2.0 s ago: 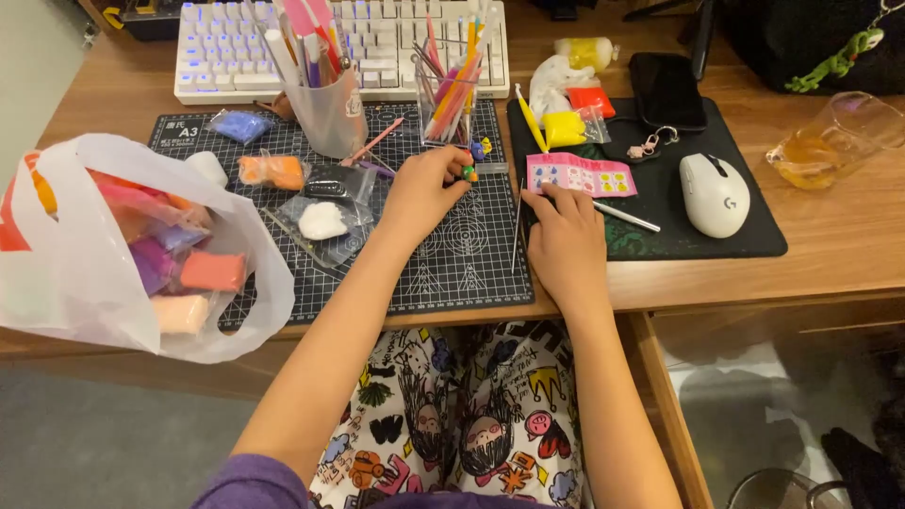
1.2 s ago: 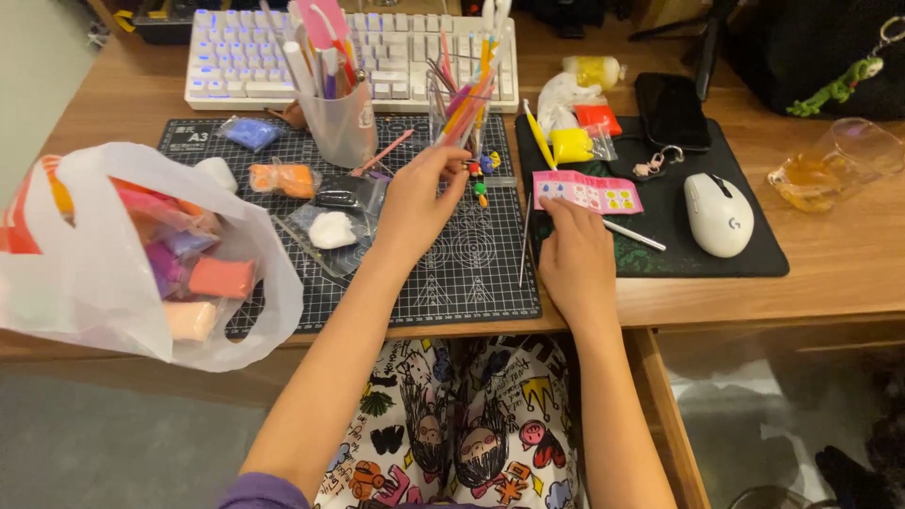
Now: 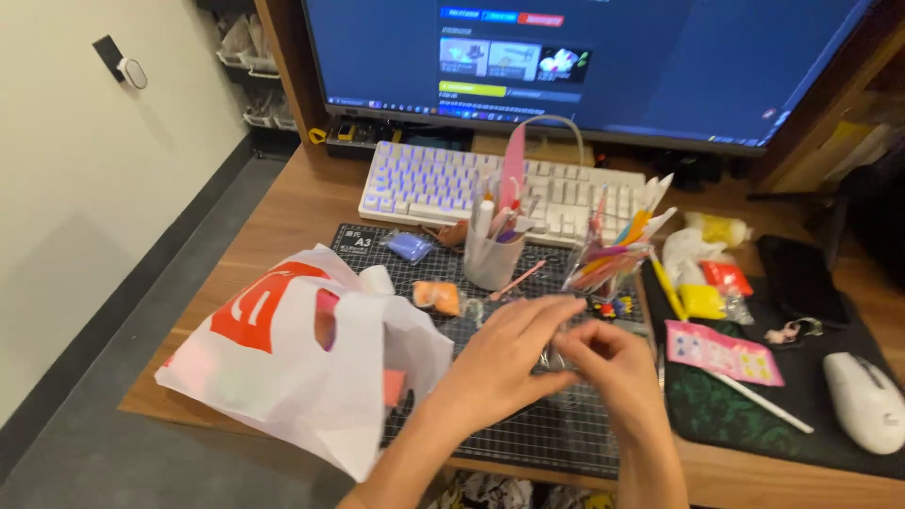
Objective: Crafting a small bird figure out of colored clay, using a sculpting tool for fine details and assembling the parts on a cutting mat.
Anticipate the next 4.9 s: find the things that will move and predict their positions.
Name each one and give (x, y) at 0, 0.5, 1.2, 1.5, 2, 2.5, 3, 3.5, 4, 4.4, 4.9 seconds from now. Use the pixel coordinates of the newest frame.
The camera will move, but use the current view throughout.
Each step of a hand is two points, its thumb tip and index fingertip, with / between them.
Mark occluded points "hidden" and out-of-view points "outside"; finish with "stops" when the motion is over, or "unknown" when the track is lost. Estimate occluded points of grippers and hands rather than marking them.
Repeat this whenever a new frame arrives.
black clay in clear packet: (552, 356) (606, 423) (571, 446) (560, 424) (575, 421) (579, 421) (576, 427) (568, 428) (574, 433) (583, 437) (587, 442)
left hand: (574, 376)/(584, 306) (626, 455)/(652, 375) (572, 437)/(553, 455) (588, 450)/(579, 403) (578, 444)/(591, 395) (597, 441)/(606, 386) (590, 444)/(597, 392) (601, 451)/(583, 383) (601, 464)/(586, 383) (614, 467)/(594, 392) (618, 468)/(601, 405)
right hand: (556, 337)/(565, 355) (614, 400)/(604, 406) (574, 434)/(579, 445) (580, 426)/(591, 422) (577, 426)/(567, 416) (593, 419)/(586, 420) (588, 432)/(580, 424) (624, 414)/(613, 422) (621, 413)/(612, 442) (610, 433)/(600, 430) (614, 438)/(610, 448)

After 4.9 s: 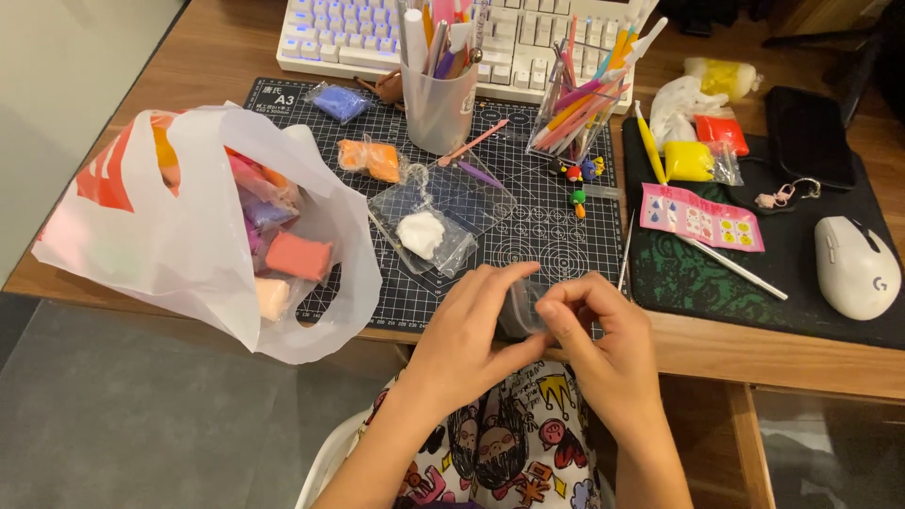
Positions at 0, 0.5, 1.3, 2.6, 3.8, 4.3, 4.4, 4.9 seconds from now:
black clay in clear packet: (519, 310) (519, 310) (523, 310) (457, 176) (492, 323) hidden hidden hidden
orange clay in clear packet: (369, 158) (369, 158) (369, 158) (369, 158) (369, 158) (352, 151) (348, 150) (331, 143)
left hand: (547, 335)/(537, 270) (554, 338)/(538, 263) (555, 339)/(541, 260) (476, 153)/(475, 149) (502, 287)/(514, 295) (420, 140)/(414, 140) (397, 137)/(390, 139) (446, 157)/(426, 149)
right hand: (547, 304)/(543, 315) (539, 309)/(539, 314) (531, 299)/(532, 296) (526, 273)/(522, 262) (521, 302)/(533, 298) (548, 294)/(550, 304) (534, 300)/(548, 298) (568, 282)/(555, 292)

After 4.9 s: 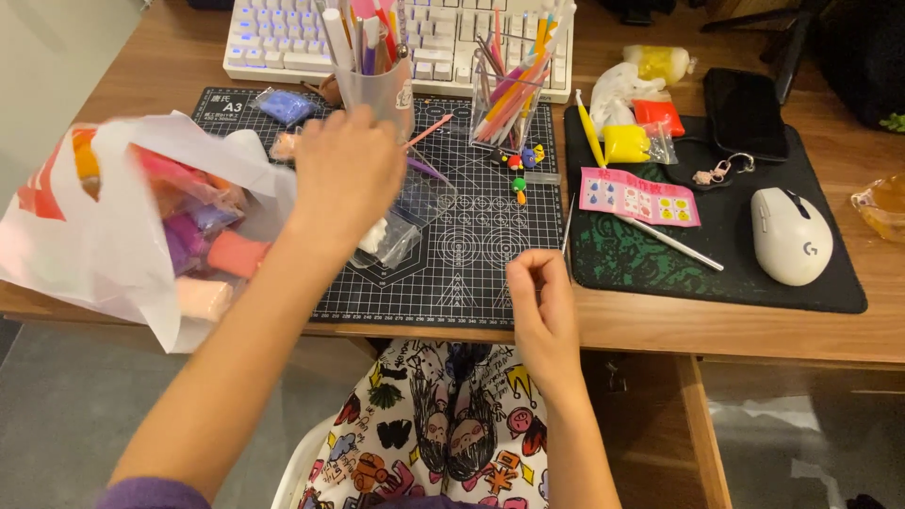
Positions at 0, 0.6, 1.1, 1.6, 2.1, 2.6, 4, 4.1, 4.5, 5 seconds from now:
black clay in clear packet: hidden (332, 178) (332, 178) (332, 178) (332, 178) (332, 178) (292, 157) (285, 155) (285, 163) (285, 163)
clear acrylic plate: (410, 205) (410, 205) (410, 205) (410, 205) (410, 205) (410, 205) (401, 208) (402, 205) (399, 210) (390, 210)
orange clay in clear packet: (287, 146) (307, 147) (307, 147) (307, 147) (307, 147) (307, 147) (321, 136) (325, 133) (329, 142) (329, 142)
left hand: (401, 153)/(382, 147) (436, 240)/(437, 225) (456, 121)/(459, 114) (467, 261)/(477, 245) (460, 222)/(466, 199) (453, 222)/(462, 209) (397, 226)/(367, 179) (400, 226)/(363, 178) (399, 213)/(366, 172) (341, 223)/(366, 182)
right hand: (519, 265)/(508, 276) (483, 267)/(489, 264) (510, 258)/(497, 261) (544, 240)/(549, 240) (494, 202)/(475, 238) (472, 239)/(474, 231) (480, 226)/(484, 221) (479, 230)/(486, 223) (490, 222)/(484, 219) (457, 236)/(463, 226)

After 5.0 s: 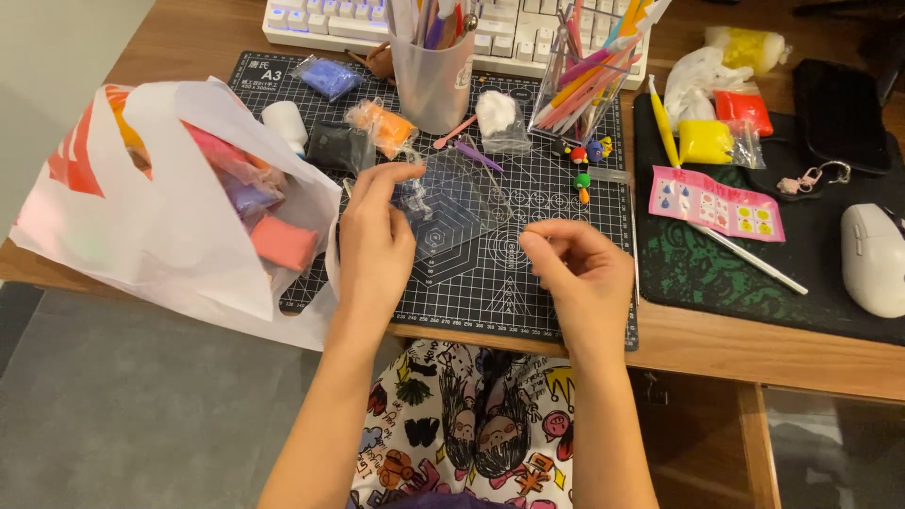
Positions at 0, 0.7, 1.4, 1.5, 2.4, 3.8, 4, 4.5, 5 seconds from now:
clear acrylic plate: (445, 202) (437, 197) (419, 167) (420, 160) (414, 158) (436, 192) (434, 193) (466, 242) (470, 256)
left hand: (392, 214)/(424, 171) (370, 218)/(412, 173) (370, 201)/(427, 207) (377, 198)/(436, 218) (341, 191)/(381, 200) (352, 198)/(383, 202) (352, 199)/(383, 203) (400, 249)/(436, 260) (403, 269)/(459, 234)
right hand: (521, 239)/(528, 228) (505, 256)/(503, 252) (505, 255)/(505, 248) (504, 253)/(504, 247) (551, 171)/(532, 175) (485, 264)/(488, 252) (498, 249)/(499, 246) (531, 246)/(535, 219) (525, 254)/(515, 231)

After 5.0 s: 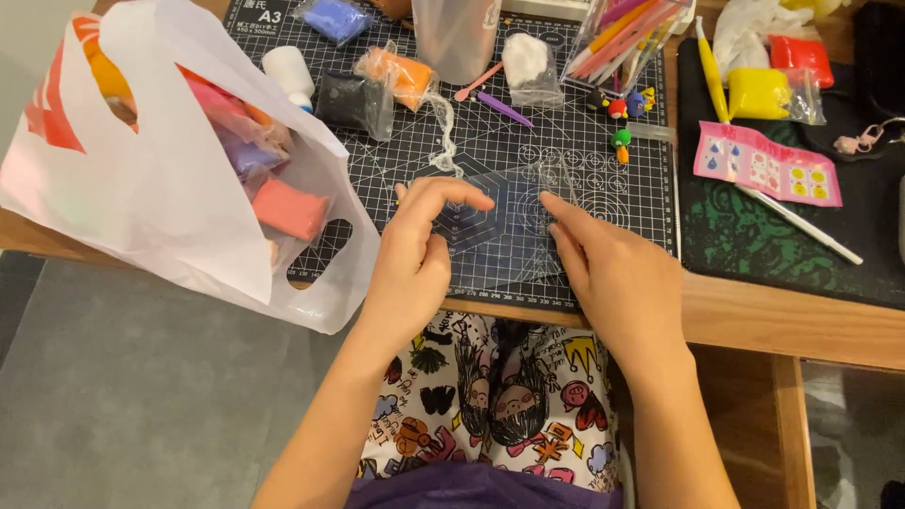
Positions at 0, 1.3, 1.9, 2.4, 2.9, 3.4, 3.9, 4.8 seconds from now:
clear acrylic plate: (499, 230) (499, 231) (497, 164) (505, 223) (521, 233) (497, 220) (606, 186) (501, 226)
thin crumpled strip of plastic film: (445, 133) (445, 133) (445, 133) (445, 133) (445, 133) (445, 133) (445, 111) (420, 130)
left hand: (427, 245)/(492, 207) (424, 252)/(487, 207) (419, 188)/(465, 134) (434, 257)/(483, 220) (449, 273)/(504, 226) (426, 249)/(474, 198) (456, 179)/(457, 129) (439, 250)/(423, 190)
right hand: (560, 229)/(548, 202) (566, 231)/(548, 212) (581, 162)/(576, 127) (560, 224)/(546, 199) (574, 235)/(560, 209) (555, 221)/(545, 190) (657, 216)/(651, 190) (569, 224)/(552, 198)

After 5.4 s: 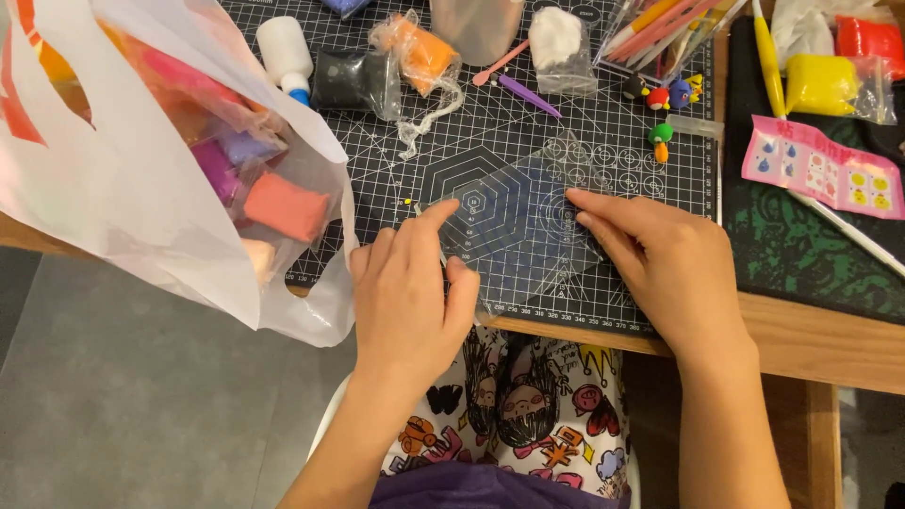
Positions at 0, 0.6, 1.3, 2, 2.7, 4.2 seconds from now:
clear acrylic plate: (518, 229) (537, 239) (511, 215) (510, 211) (457, 150) (452, 163)
left hand: (452, 265)/(452, 208) (470, 276)/(477, 221) (463, 265)/(471, 220) (456, 261)/(460, 230) (414, 206)/(393, 147) (416, 216)/(387, 151)
right hand: (588, 224)/(572, 195) (612, 237)/(599, 208) (594, 225)/(578, 189) (589, 222)/(572, 188) (569, 181)/(579, 108) (540, 222)/(520, 231)

